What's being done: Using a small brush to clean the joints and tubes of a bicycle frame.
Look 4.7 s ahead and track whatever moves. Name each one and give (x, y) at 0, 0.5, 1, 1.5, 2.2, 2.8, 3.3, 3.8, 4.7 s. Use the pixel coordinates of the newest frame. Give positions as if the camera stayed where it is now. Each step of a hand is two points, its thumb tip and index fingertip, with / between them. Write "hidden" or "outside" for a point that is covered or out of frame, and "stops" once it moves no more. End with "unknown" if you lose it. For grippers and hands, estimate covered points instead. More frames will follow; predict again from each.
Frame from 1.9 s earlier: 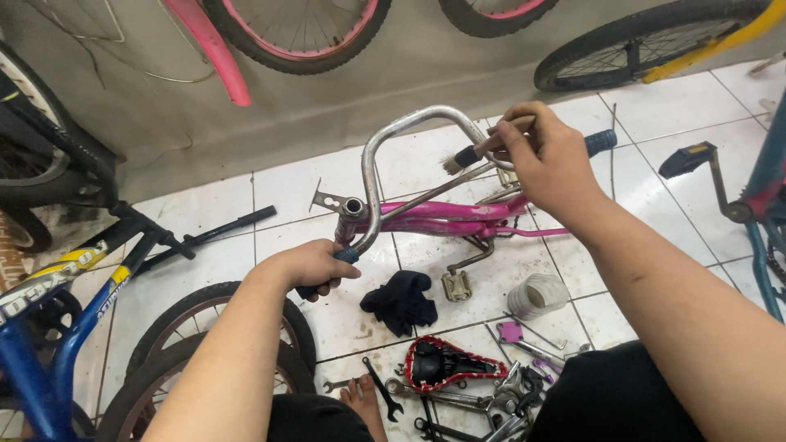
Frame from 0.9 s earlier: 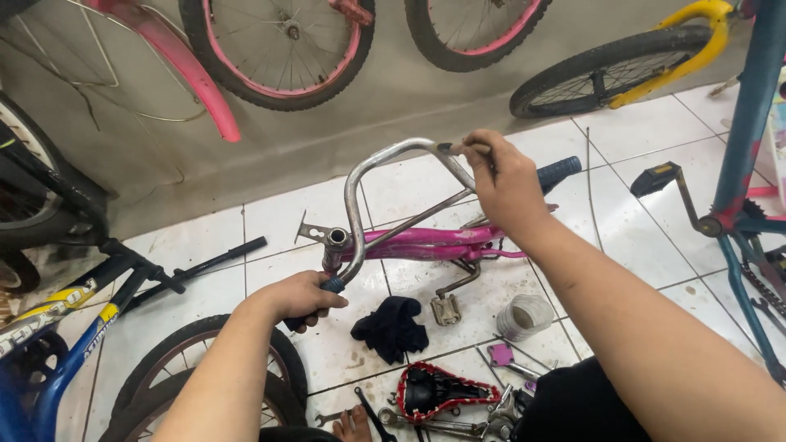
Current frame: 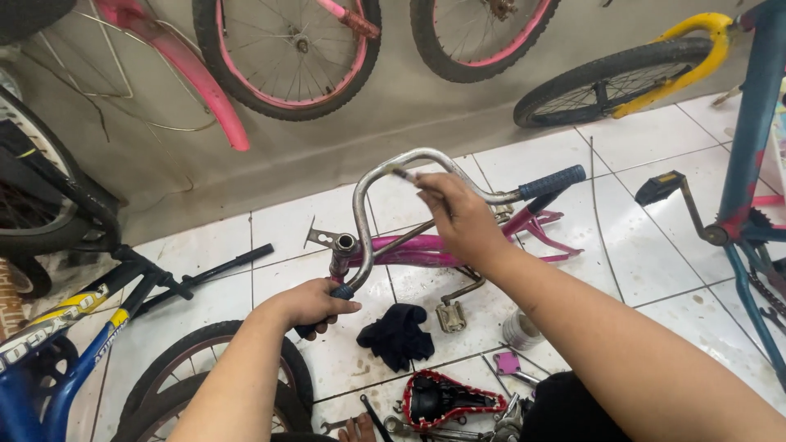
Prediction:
small wooden-handled paintbrush: (415, 182) (398, 199) (375, 217) (383, 234) (376, 257) (384, 246) (394, 232) (413, 221) (448, 201)
left hand: (356, 307)/(347, 310) (345, 305)/(342, 303) (344, 303)/(341, 302) (344, 297)/(341, 300) (343, 299)/(338, 292) (344, 300)/(339, 294) (343, 302)/(339, 296) (344, 301)/(339, 293) (344, 301)/(339, 301)
right hand: (423, 193)/(418, 186) (408, 210)/(402, 202) (385, 234)/(376, 231) (390, 238)/(381, 234) (377, 269)/(367, 264) (392, 242)/(386, 239) (403, 227)/(400, 224) (424, 206)/(419, 202) (457, 184)/(457, 181)

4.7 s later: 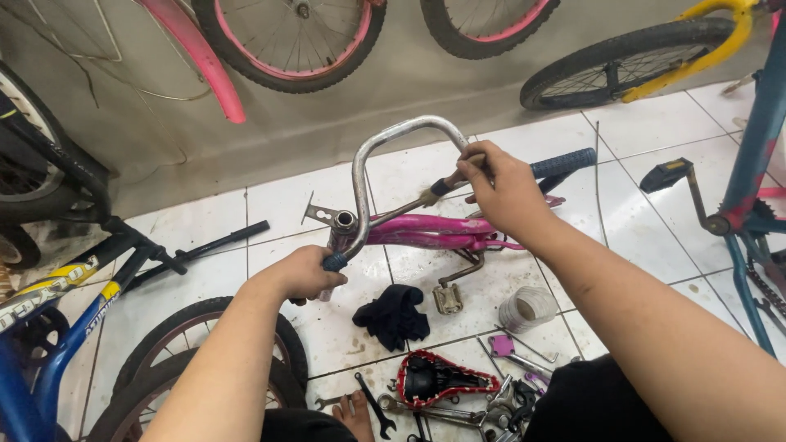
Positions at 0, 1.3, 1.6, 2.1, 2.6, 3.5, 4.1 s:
small wooden-handled paintbrush: (452, 180) (524, 152) (551, 144) (555, 135) (517, 136) (449, 139) (382, 193)
right hand: (462, 162)/(462, 160) (538, 132)/(539, 127) (560, 122)/(559, 117) (570, 116)/(568, 110) (541, 124)/(534, 123) (448, 159)/(445, 148) (397, 225)/(381, 219)

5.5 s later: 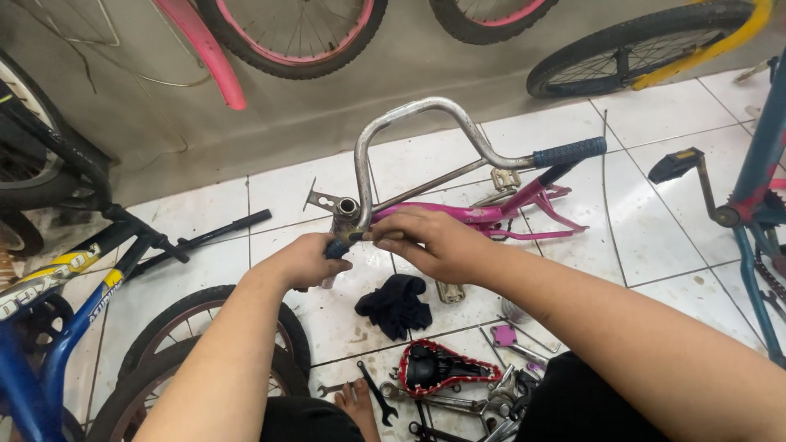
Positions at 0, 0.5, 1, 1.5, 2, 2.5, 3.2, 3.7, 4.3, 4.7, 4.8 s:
small wooden-handled paintbrush: (375, 236) (414, 182) (404, 160) (459, 113) (399, 144) (427, 126) (372, 219) (393, 203) (395, 191) (380, 212) (399, 185)
right hand: (379, 243)/(369, 237) (434, 167)/(424, 163) (429, 148)/(419, 146) (483, 114)/(475, 107) (414, 165)/(408, 160) (450, 135)/(437, 132) (386, 216)/(376, 219) (413, 183)/(405, 187) (409, 180)/(404, 182) (397, 197)/(390, 198) (419, 171)/(412, 172)

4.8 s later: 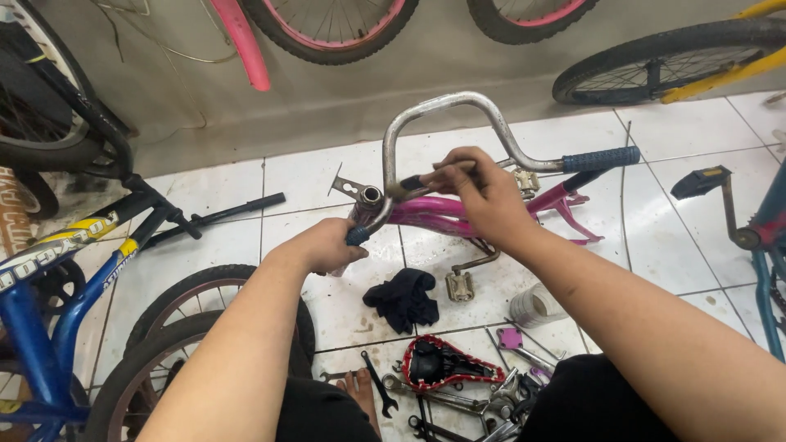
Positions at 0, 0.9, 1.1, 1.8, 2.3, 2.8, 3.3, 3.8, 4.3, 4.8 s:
small wooden-handled paintbrush: (427, 178) (449, 119) (468, 112) (475, 120) (486, 114) (487, 120) (460, 140) (413, 217) (422, 198) (423, 195)
chrome handlebar with blue grips: (435, 103) (435, 105) (434, 106) (445, 117) (458, 100) (440, 96) (437, 101) (438, 101) (437, 103) (444, 104)
left hand: (358, 252)/(355, 239) (358, 254)/(353, 241) (358, 254)/(354, 244) (356, 256)/(352, 242) (362, 255)/(359, 236) (361, 251)/(359, 240) (367, 255)/(360, 248) (369, 255)/(360, 246) (376, 253)/(363, 249) (365, 245)/(354, 238)
right hand: (450, 166)/(442, 166) (460, 136)/(453, 132) (477, 128)/(469, 125) (487, 129)/(479, 125) (511, 128)/(499, 126) (512, 129)/(499, 125) (486, 145)/(476, 141) (423, 219)/(415, 215) (433, 191)/(423, 188) (439, 186)/(428, 186)

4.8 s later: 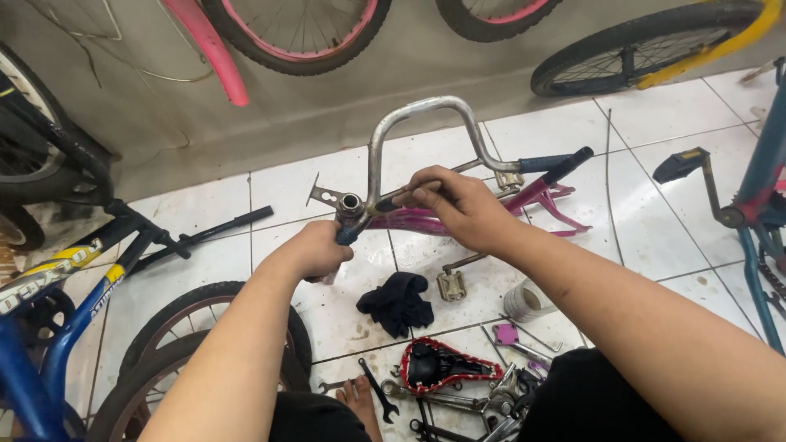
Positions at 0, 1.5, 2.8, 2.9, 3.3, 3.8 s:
small wooden-handled paintbrush: (399, 199) (386, 213) (399, 206) (398, 207) (400, 196) (400, 203)
chrome handlebar with blue grips: (418, 107) (410, 110) (421, 120) (427, 125) (410, 102) (423, 121)
left hand: (350, 253)/(339, 246) (351, 258)/(343, 245) (344, 262)/(344, 262) stops
right hand: (414, 189)/(404, 190) (398, 200)/(388, 199) (414, 180)/(408, 180) (416, 181)/(410, 180) (424, 174)/(416, 173) (424, 177)/(416, 175)

